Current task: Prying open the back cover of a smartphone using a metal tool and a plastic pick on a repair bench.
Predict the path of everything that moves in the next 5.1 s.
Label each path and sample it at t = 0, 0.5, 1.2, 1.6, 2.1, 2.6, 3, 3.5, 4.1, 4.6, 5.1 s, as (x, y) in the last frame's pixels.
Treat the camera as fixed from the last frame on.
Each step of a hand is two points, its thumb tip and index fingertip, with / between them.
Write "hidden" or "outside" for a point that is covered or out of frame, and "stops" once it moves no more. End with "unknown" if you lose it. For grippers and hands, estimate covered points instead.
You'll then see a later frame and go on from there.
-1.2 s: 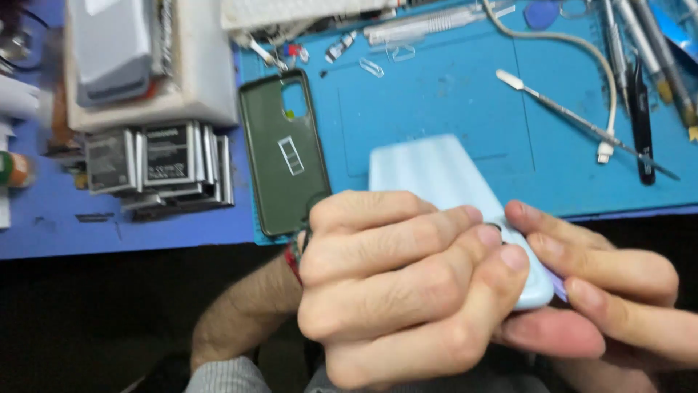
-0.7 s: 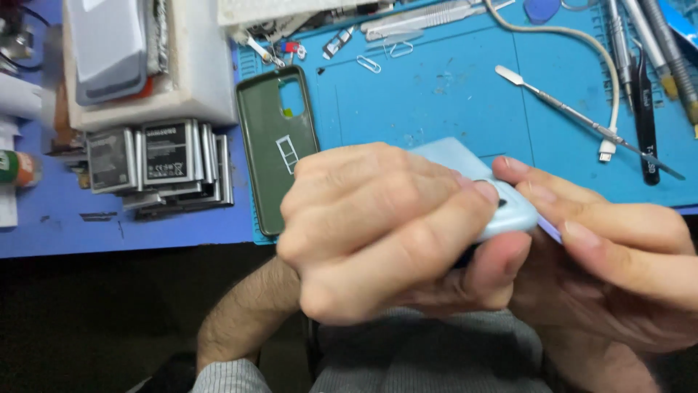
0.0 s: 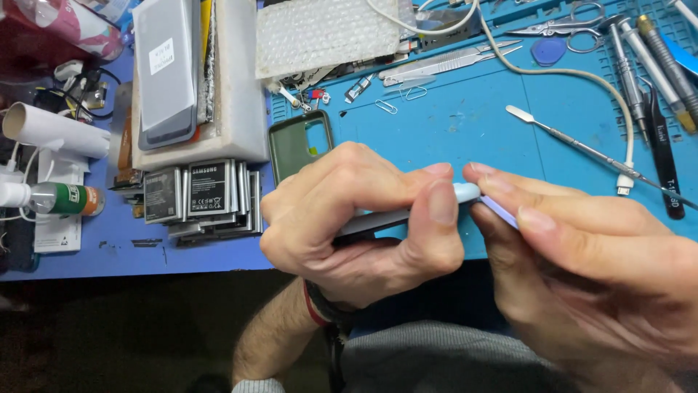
light blue smartphone: (401, 214) (423, 230) (459, 222) (461, 230) (468, 236) (482, 232) (469, 232) (474, 239) (463, 241) (451, 236) (472, 225)
purple plastic pry pick: (499, 211) (520, 233) (545, 231) (561, 223) (574, 233) (582, 222) (585, 226) (585, 235) (570, 234) (560, 229) (586, 226)
left hand: (446, 173)/(433, 183) (470, 192)/(453, 209) (500, 205)/(481, 211) (509, 201)/(499, 218) (510, 208)/(503, 221) (528, 211)/(517, 222) (514, 205)/(491, 239) (518, 231)/(496, 251) (504, 227)/(486, 248) (478, 221)/(505, 231) (417, 319)/(504, 162)
right hand: (484, 216)/(527, 223) (481, 243)/(538, 252) (526, 200)/(529, 261) (535, 218)/(567, 254) (556, 196)/(557, 252) (554, 191)/(608, 257) (559, 209)/(608, 251) (586, 215)/(615, 247) (548, 200)/(584, 267) (562, 222)/(572, 252) (573, 290)/(613, 251)

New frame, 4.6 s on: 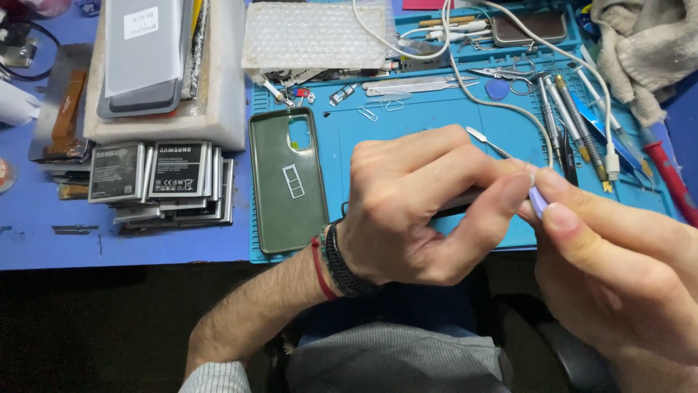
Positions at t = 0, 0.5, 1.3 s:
light blue smartphone: (464, 202) (471, 200) (390, 77)
left hand: (516, 170)/(524, 185) (450, 259)/(506, 146) (440, 117)/(417, 135)
right hand: (535, 200)/(550, 215) (533, 260)/(572, 219) (536, 145)/(535, 148)

